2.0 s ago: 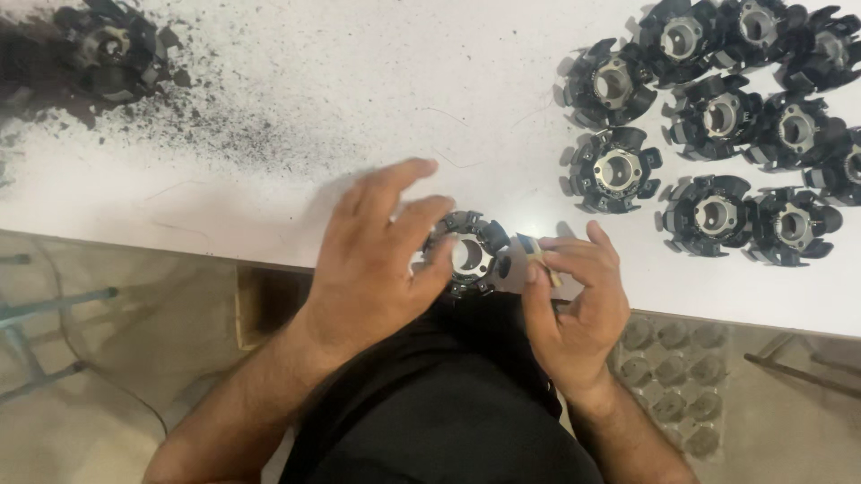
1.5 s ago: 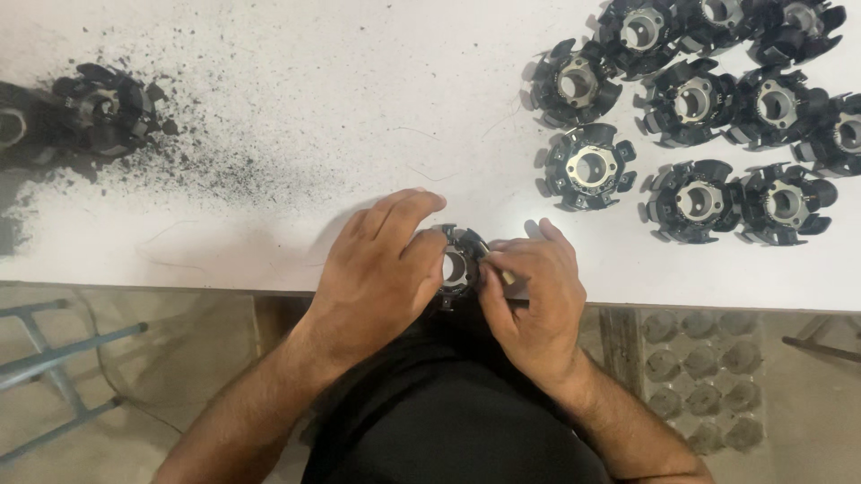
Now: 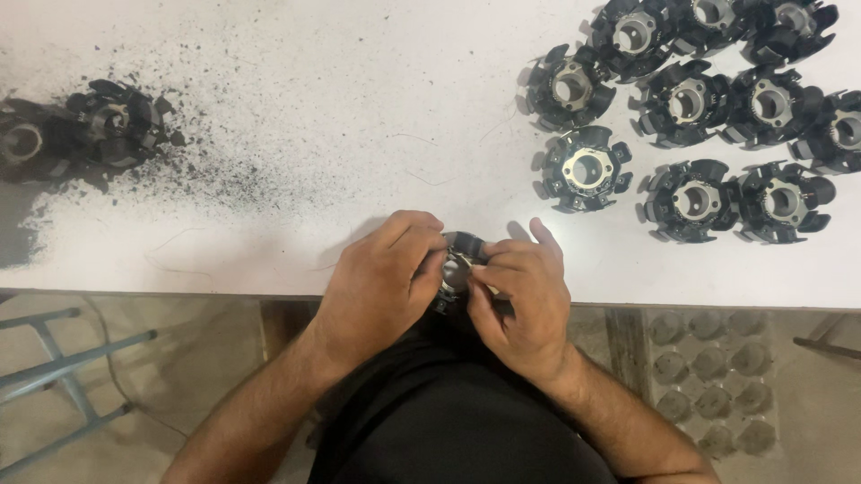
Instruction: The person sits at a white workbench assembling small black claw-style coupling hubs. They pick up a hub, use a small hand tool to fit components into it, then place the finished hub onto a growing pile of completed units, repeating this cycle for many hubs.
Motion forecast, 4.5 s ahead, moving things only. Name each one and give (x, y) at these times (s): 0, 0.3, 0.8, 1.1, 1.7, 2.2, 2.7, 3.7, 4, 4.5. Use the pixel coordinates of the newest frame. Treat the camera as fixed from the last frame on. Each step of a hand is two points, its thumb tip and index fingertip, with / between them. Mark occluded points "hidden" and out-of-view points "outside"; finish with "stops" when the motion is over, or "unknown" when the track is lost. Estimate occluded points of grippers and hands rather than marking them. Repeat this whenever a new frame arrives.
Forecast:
small hand blade tool: (472, 268) (474, 267) (472, 266) (540, 245) (638, 180) (533, 244) (511, 256) (494, 269) stops
black claw hub: (452, 270) (453, 270) (453, 271) (504, 243) (624, 154) stops
black claw hub: (116, 122) (116, 122) (116, 122) (116, 122) (116, 122) (384, 253) (461, 253) (454, 250) stops
left hand: (442, 259)/(437, 246) (442, 258)/(437, 247) (441, 266)/(434, 255) (417, 290)/(407, 284) (183, 147)/(61, 41) (416, 296)/(368, 210) (469, 268)/(455, 242) (456, 260)/(451, 241) (461, 266)/(456, 251) (457, 252)/(448, 252)
right hand: (473, 278)/(480, 271) (475, 278)/(481, 271) (471, 275)/(475, 268) (529, 238)/(532, 230) (636, 198)/(654, 192) (534, 256)/(547, 241) (510, 267)/(523, 251) (487, 271)/(494, 256) stops

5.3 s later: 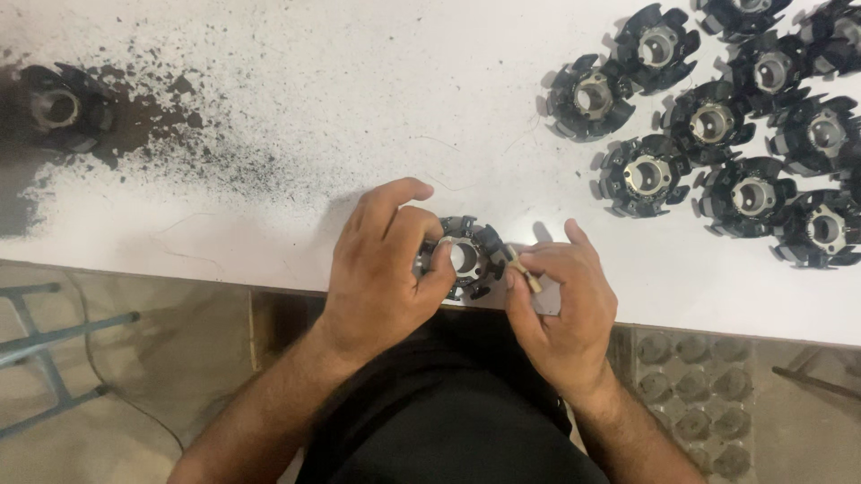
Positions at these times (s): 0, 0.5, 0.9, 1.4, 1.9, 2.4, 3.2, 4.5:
small hand blade tool: (522, 269) (511, 263) (505, 262) (499, 281) (492, 276) (537, 263) (665, 217) (516, 295)
black claw hub: (463, 257) (469, 259) (462, 259) (468, 267) (467, 266) (506, 264) (637, 223) (654, 230)
black claw hub: (58, 109) (58, 109) (58, 109) (58, 109) (58, 109) (58, 109) (319, 149) (476, 271)
left hand: (450, 251)/(437, 235) (464, 251)/(456, 230) (445, 248)/(451, 232) (459, 251)/(460, 233) (447, 261)/(446, 250) (427, 265)/(424, 234) (344, 210)/(319, 66) (478, 277)/(477, 257)
right hand: (511, 270)/(525, 259) (500, 260)/(510, 249) (497, 261)/(504, 250) (486, 279)/(497, 269) (485, 276)/(494, 266) (526, 264)/(535, 253) (656, 222)/(673, 224) (505, 293)/(516, 282)

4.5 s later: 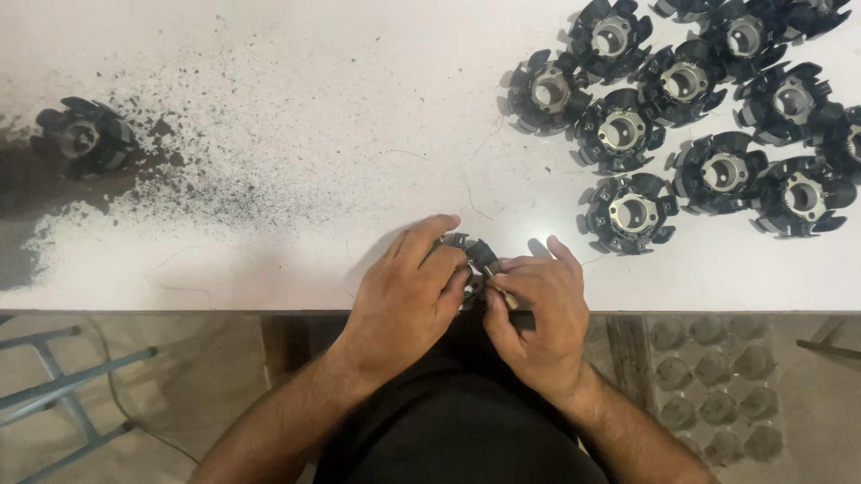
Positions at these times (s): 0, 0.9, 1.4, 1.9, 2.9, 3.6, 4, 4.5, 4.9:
small hand blade tool: (503, 292) (498, 285) (496, 282) (509, 273) (496, 281) (485, 283) (493, 267) (531, 250) (542, 248)
black claw hub: (461, 272) (459, 269) (464, 268) (461, 272) (457, 276) (457, 278) (472, 273) (544, 173) (544, 173)
black claw hub: hidden hidden hidden hidden hidden hidden (181, 107) (181, 107) (404, 200)
left hand: (464, 277)/(461, 258) (462, 271)/(453, 269) (464, 270)/(461, 259) (455, 256)/(454, 241) (447, 255)/(448, 239) (435, 273)/(431, 262) (446, 291)/(443, 278) (384, 111)/(297, 33) (412, 246)/(396, 134)
right hand: (494, 290)/(501, 278) (488, 285)/(492, 270) (492, 279)/(492, 273) (498, 270)/(505, 259) (483, 281)/(492, 270) (478, 285)/(484, 274) (496, 272)/(497, 259) (523, 256)/(530, 244) (541, 255)/(553, 241)

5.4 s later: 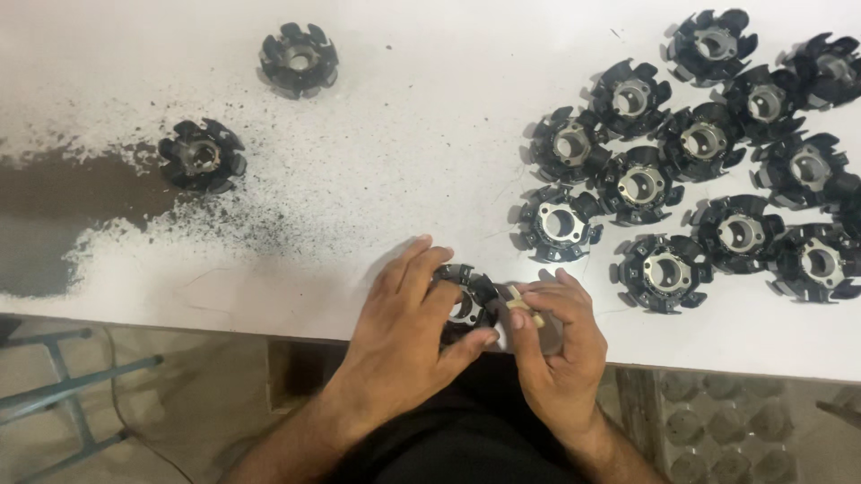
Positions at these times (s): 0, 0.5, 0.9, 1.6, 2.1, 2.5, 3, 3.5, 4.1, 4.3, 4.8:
small hand blade tool: (521, 308) (504, 303) (496, 321) (492, 322) (493, 326) (504, 327) (503, 310) (504, 309) (494, 326) (495, 325) (479, 310)
left hand: (484, 336)/(458, 296) (414, 327)/(407, 307) (465, 314)/(461, 287) (469, 309)/(461, 299) (452, 304)/(450, 298) (453, 301)/(440, 290) (451, 295)/(445, 278) (441, 302)/(443, 283) (455, 314)/(451, 293) (449, 318)/(439, 311) (451, 316)/(447, 311)
right hand: (515, 311)/(528, 295) (497, 306)/(504, 292) (490, 327)/(497, 312) (484, 322)/(490, 311) (483, 324)/(490, 314) (494, 325)/(504, 313) (495, 309)/(502, 298) (492, 305)/(499, 293) (483, 328)/(492, 317) (486, 329)/(493, 316) (482, 326)/(482, 316)

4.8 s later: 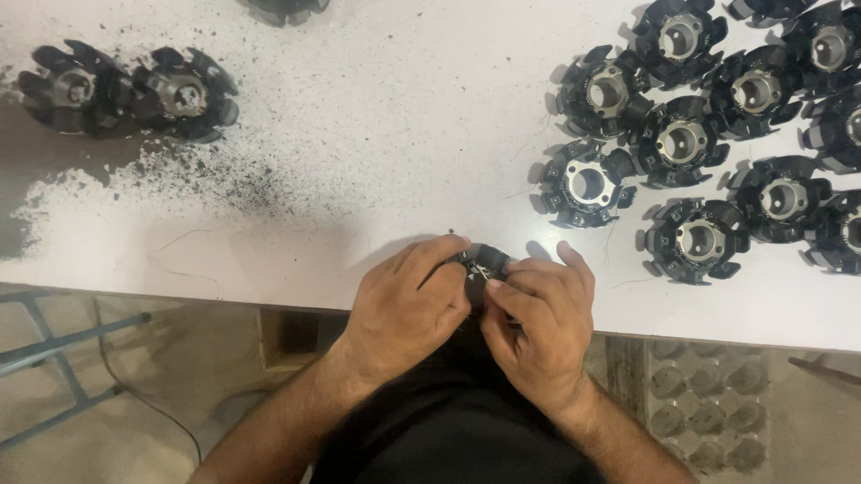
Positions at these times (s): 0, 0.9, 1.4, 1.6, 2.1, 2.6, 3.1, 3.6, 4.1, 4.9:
small hand blade tool: (490, 278) (655, 234) (548, 289) (524, 291) (514, 297) (516, 295) (516, 294) (513, 298) (552, 282) (521, 278)
black claw hub: (472, 278) (629, 209) (641, 209) stops
black claw hub: (186, 94) (374, 192) (485, 268) (479, 267) (479, 275) (480, 277) (481, 275) (480, 276) (475, 282) (494, 289)
left hand: (459, 284)/(455, 278) (409, 245)/(366, 114) (499, 304)/(495, 278) (478, 282)/(477, 252) (475, 278)/(477, 260) (488, 284)/(487, 269) (477, 274)/(469, 272) (477, 271)/(472, 268) (464, 262)/(450, 236) (476, 279)/(477, 255)
right hand: (491, 294)/(495, 285) (641, 230)/(660, 232) (542, 297)/(561, 289) (516, 294)/(529, 285) (502, 292)/(515, 282) (503, 291)/(515, 277) (503, 292)/(514, 280) (502, 294)/(510, 285) (541, 284)/(555, 276) (513, 278)/(520, 265)

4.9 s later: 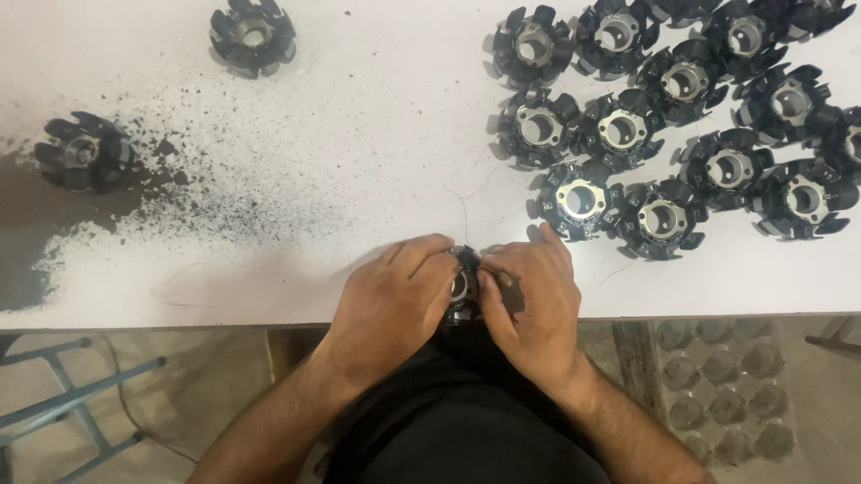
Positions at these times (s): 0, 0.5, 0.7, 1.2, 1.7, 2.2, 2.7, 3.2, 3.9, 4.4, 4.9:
small hand blade tool: (494, 276) (486, 288) (485, 291) (483, 294) (474, 285) (493, 265) (492, 278) (515, 269) (472, 273) (477, 293) (469, 291)
black claw hub: (456, 284) (456, 284) (454, 284) (452, 286) (450, 287) (459, 279) (507, 195) stops
black claw hub: (252, 36) (252, 36) (252, 36) (252, 36) (252, 36) (252, 36) (263, 54) (422, 271) (422, 280) (432, 280) (432, 278)
left hand: (452, 281)/(450, 259) (442, 276)/(437, 260) (444, 276)/(439, 261) (446, 280)/(440, 265) (443, 281)/(435, 268) (438, 291)/(434, 267) (317, 112)/(273, 14) (466, 295)/(430, 209) (416, 312)/(405, 278) (439, 284)/(430, 265) (445, 281)/(435, 269)
right hand: (487, 276)/(490, 264) (480, 292)/(485, 281) (479, 294)/(485, 287) (479, 297)/(485, 291) (476, 299)/(482, 294) (496, 275)/(498, 267) (490, 283)/(486, 269) (519, 275)/(526, 264) (470, 277)/(474, 262) (468, 292)/(473, 281) (462, 291)/(464, 279)

